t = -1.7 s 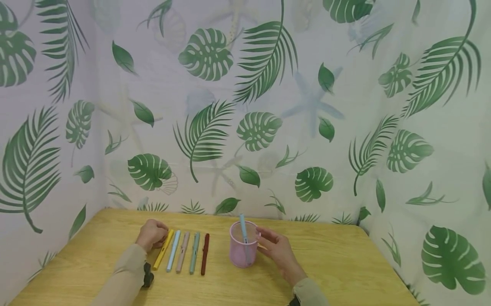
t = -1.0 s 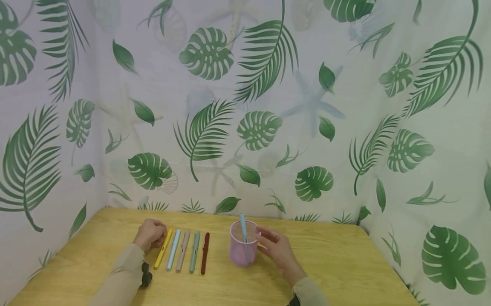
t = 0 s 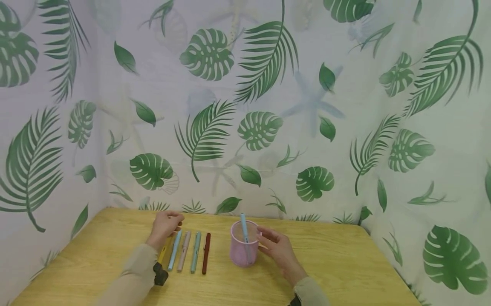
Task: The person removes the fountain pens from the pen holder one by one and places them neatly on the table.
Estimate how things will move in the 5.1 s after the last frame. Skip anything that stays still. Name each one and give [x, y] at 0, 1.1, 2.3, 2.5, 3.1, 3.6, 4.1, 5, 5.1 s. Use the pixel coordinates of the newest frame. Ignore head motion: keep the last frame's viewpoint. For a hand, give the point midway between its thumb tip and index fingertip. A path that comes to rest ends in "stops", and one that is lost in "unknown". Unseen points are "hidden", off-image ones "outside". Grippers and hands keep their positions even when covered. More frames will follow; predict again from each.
left hand: [195, 211] [219, 204] [240, 207] [245, 208] [251, 211] [252, 211] [251, 212] [247, 204] [247, 203]

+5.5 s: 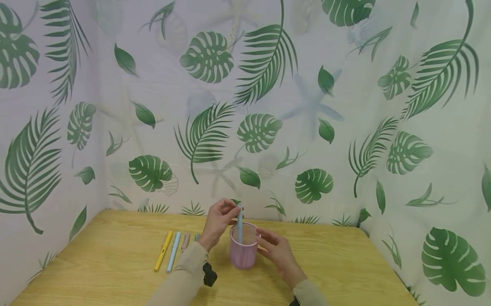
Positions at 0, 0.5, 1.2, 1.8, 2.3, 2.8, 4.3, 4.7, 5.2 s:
light blue fountain pen: [240, 225] [241, 226] [238, 223] [228, 212] [218, 208] [207, 216] [176, 232] [170, 235] [161, 235]
left hand: [247, 204] [246, 201] [245, 198] [234, 188] [224, 187] [215, 192] [191, 206] [185, 208] [178, 209]

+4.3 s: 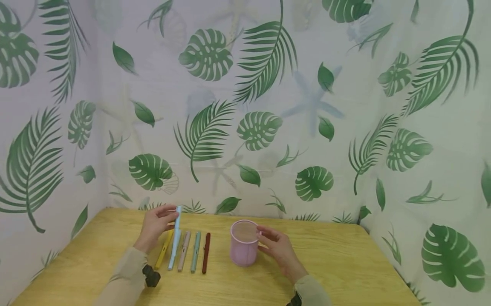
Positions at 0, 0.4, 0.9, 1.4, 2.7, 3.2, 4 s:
light blue fountain pen: [176, 230] [170, 233] [162, 234] [153, 239] [155, 248] stops
left hand: [191, 205] [185, 206] [178, 208] [174, 214] [174, 225] [173, 226] [175, 219]

